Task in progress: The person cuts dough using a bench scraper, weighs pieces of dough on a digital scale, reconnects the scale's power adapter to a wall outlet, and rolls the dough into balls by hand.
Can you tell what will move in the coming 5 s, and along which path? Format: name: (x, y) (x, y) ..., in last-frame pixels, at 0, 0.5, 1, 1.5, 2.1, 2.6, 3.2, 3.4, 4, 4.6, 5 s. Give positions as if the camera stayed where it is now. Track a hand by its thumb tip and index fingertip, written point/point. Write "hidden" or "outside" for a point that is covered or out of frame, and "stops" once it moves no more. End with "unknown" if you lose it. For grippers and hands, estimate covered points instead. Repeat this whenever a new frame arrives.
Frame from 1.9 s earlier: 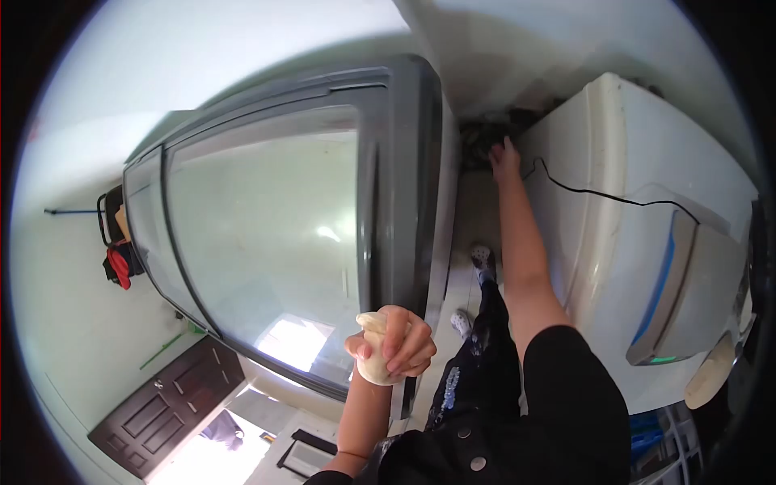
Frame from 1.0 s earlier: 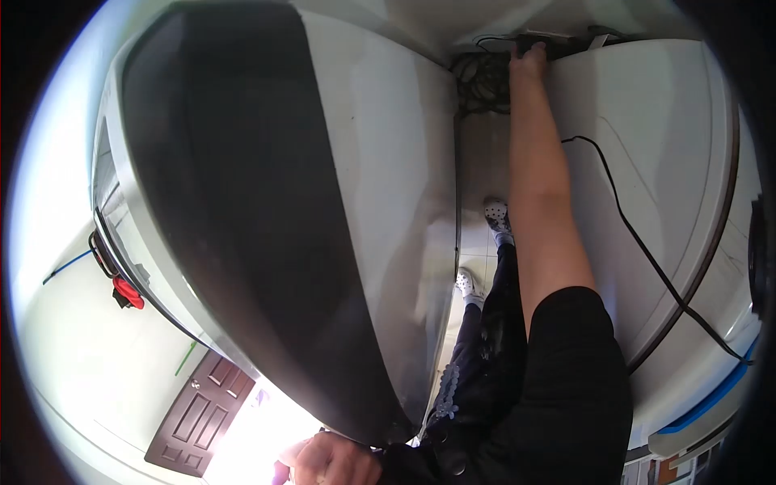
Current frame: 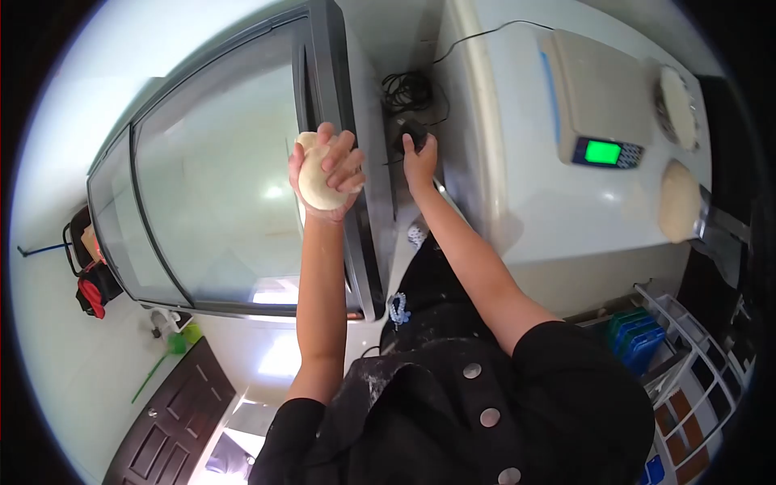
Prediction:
round dough ball: (320, 173) (369, 380) (505, 323) (594, 286) (588, 309) (591, 300) (633, 274) (634, 273) (650, 314) (623, 280) (624, 308)
black power adapter: (411, 136) (498, 229) (570, 211) (588, 204) (586, 203) (583, 193) hidden hidden hidden (585, 192) (585, 192)
left hand: (295, 161)/(311, 155) (349, 358)/(373, 348) (503, 297)/(515, 297) (577, 282)/(599, 252) (588, 287)/(615, 274) (600, 299)/(595, 267) (652, 291)/(643, 274) (643, 271)/(627, 269) (671, 329)/(661, 301) (634, 309)/(625, 277) (644, 297)/(639, 282)
right hand: (412, 137)/(428, 135) (503, 249)/(501, 240) (586, 228)/(575, 216) (607, 220)/(593, 210) (607, 217)/(591, 208) (596, 209)/(602, 194) (653, 243)/(627, 248) (664, 242)/(639, 258) (667, 266)/(639, 262) (632, 249)/(604, 245) (653, 284)/(633, 271)

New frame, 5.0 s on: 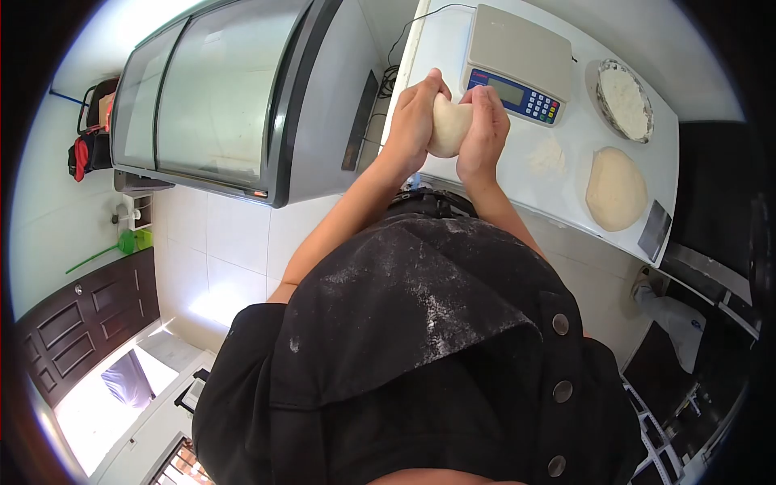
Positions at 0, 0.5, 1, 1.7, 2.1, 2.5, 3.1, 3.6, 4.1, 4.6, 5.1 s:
round dough ball: (449, 125) (449, 130) (373, 105) (260, 157) (232, 164) (224, 160) (230, 185) (228, 178) (236, 139) (233, 63) (301, 3)
black power adapter: (485, 125) (485, 125) (485, 125) (485, 125) (485, 125) (485, 125) (485, 125) (483, 127) (480, 128) (360, 17) (406, 53)
left hand: (441, 77)/(457, 92) (431, 84)/(449, 106) (352, 85)/(349, 83) (230, 128)/(253, 129) (196, 149)/(221, 141) (187, 155)/(210, 155) (211, 157)/(229, 160) (221, 152)/(227, 159) (237, 116)/(237, 123) (249, 44)/(241, 53) (314, 2)/(306, 4)
right hand: (475, 94)/(460, 97) (476, 78)/(439, 71) (397, 83)/(371, 94) (274, 113)/(261, 112) (251, 133)/(239, 137) (242, 134)/(241, 139) (225, 135)/(238, 118) (463, 106)/(487, 113) (460, 119)/(482, 114) (348, 13)/(359, 5) (412, 46)/(413, 52)

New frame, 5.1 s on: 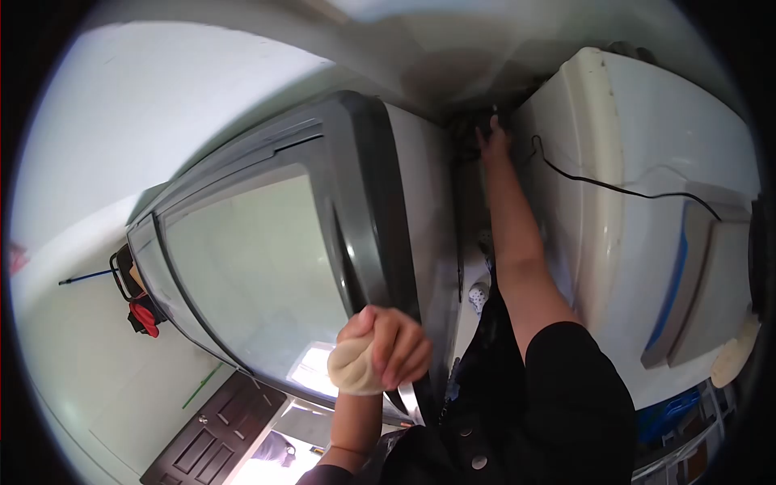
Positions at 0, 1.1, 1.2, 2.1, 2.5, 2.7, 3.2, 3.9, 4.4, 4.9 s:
round dough ball: (355, 366) hidden hidden (447, 436) outside (604, 479) (660, 469) (675, 453) (712, 380) (741, 299)
black power adapter: (487, 125) (502, 102) (503, 100) (511, 125) (511, 125) (511, 125) hidden hidden hidden hidden
left hand: (368, 305)/(370, 367) (369, 293)/(389, 351) (352, 333)/(372, 377) outside/(443, 484) outside outside outside/(658, 482) (680, 469)/(687, 455) (684, 449)/(693, 416) outside/(609, 478)
right hand: (497, 117)/(497, 120) (509, 98)/(509, 104) (504, 99)/(505, 104) (465, 447)/(448, 432) outside (610, 482)/(606, 480) outside/(662, 480) unknown

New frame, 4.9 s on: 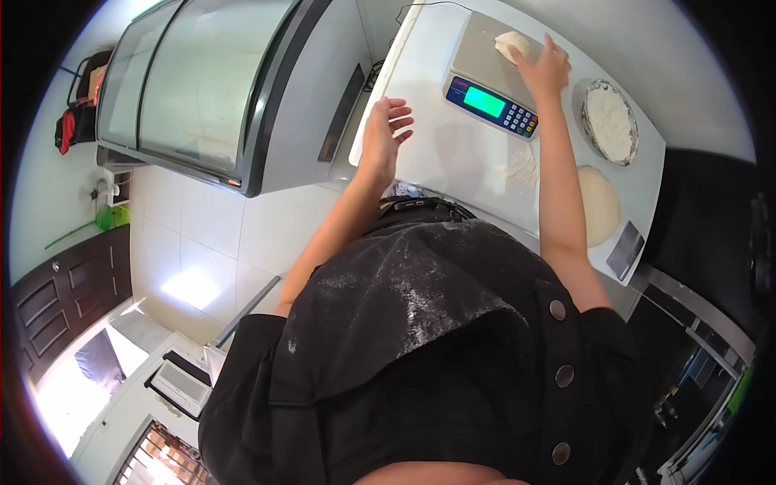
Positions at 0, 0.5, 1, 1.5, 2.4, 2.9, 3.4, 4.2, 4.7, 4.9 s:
metal bench scraper: (626, 250) (626, 250) (626, 250) (630, 244) (617, 225) (600, 204) (594, 194) (590, 183) (592, 196) (586, 210)
elongated dough piece: hidden hidden hidden hidden hidden hidden hidden (568, 184) (559, 182) (546, 160)
left hand: (387, 101)/(407, 108) (450, 111)/(447, 128) (536, 198)/(536, 196) (587, 183)/(574, 167) (587, 180)/(583, 173) (580, 176)/(582, 171) (573, 174)/(575, 168) (570, 178)/(569, 168) (566, 174)/(560, 168) (552, 147)/(544, 145)
right hand: (513, 53)/(542, 40) (512, 230)/(524, 221) (604, 255)/(618, 262) (618, 244)/(637, 256) (617, 229)/(628, 231) (598, 199)/(618, 206) (592, 188)/(609, 195) (585, 178)/(601, 185) (593, 189)/(605, 201) (589, 202)/(601, 213)

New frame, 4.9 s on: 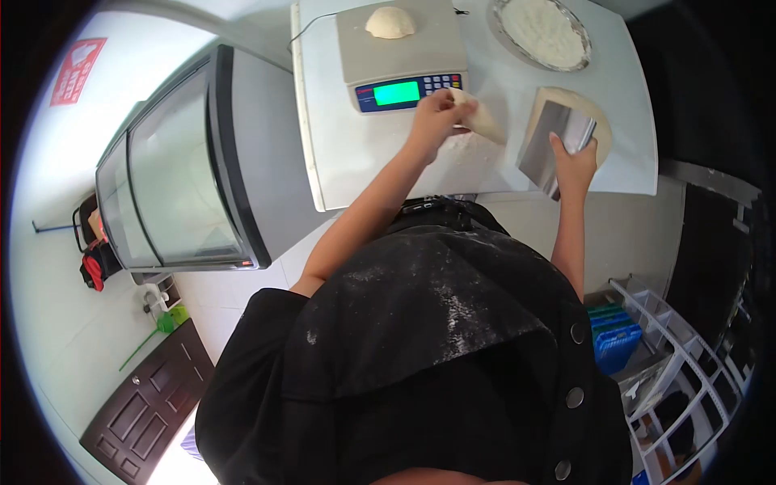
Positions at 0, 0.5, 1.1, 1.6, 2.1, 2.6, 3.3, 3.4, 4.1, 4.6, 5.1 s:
metal bench scraper: (555, 145) (520, 160) (549, 182) (558, 174) (473, 169) (418, 171) (411, 155) (434, 156) (539, 182) (618, 188) (588, 154)
elongated dough piece: (479, 118) (375, 50) (365, 59) (378, 54) (397, 151) (398, 159) (336, 145) (344, 111) (391, 52) stops
left hand: (471, 104)/(467, 104) (356, 47)/(342, 54) (459, 162)/(468, 160) (374, 54)/(359, 37) (397, 151)/(389, 160) (403, 168)/(393, 173) (339, 147)/(331, 158) (342, 115)/(335, 120) (341, 64)/(331, 51) (350, 100)/(339, 87) (400, 61)/(378, 44)
right hand: (554, 135)/(577, 139) (522, 151)/(546, 151) (553, 174)/(575, 176) (559, 166)/(579, 162) (470, 166)/(491, 135) (414, 174)/(432, 157) (414, 159)/(434, 142) (430, 155)/(453, 140) (544, 175)/(564, 178) (627, 179)/(635, 186) (591, 145)/(605, 144)

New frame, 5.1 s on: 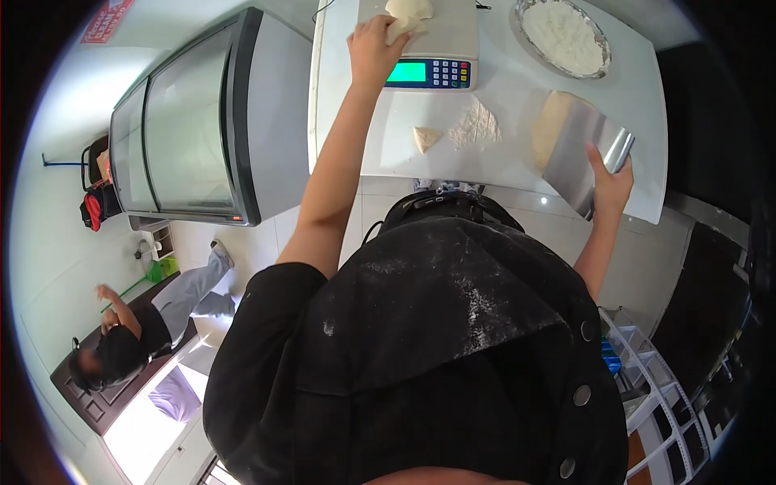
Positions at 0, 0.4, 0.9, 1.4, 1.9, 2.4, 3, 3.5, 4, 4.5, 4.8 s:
metal bench scraper: (587, 156) (446, 134) (395, 132) (378, 125) (433, 140) (483, 173) (488, 154) (498, 144) (568, 150) (632, 199) (629, 175)
elongated dough piece: (404, 29) (390, 138) (383, 140) (378, 141) (345, 76) (394, 28) (400, 36) stops
thin dough sliver: hidden hidden hidden hidden (389, 137) (389, 137) (389, 137) (389, 137) (389, 137) (400, 135) (406, 134)
left hand: (411, 39)/(392, 22) (387, 138)/(380, 138) (385, 148)/(377, 150) (380, 150)/(372, 152) (346, 82)/(344, 80) (389, 33)/(381, 9) (133, 204)/(118, 169) (118, 287)/(108, 271) (148, 145)/(146, 102) (419, 137)/(394, 124) (427, 138)/(408, 133)
right hand: (590, 146)/(606, 150) (445, 137)/(468, 122) (396, 145)/(411, 127) (383, 142)/(395, 128) (423, 139)/(448, 131) (478, 166)/(502, 171) (485, 144)/(510, 148) (494, 132)/(520, 134) (581, 137)/(596, 144) (644, 184)/(652, 194) (635, 164)/(644, 178)

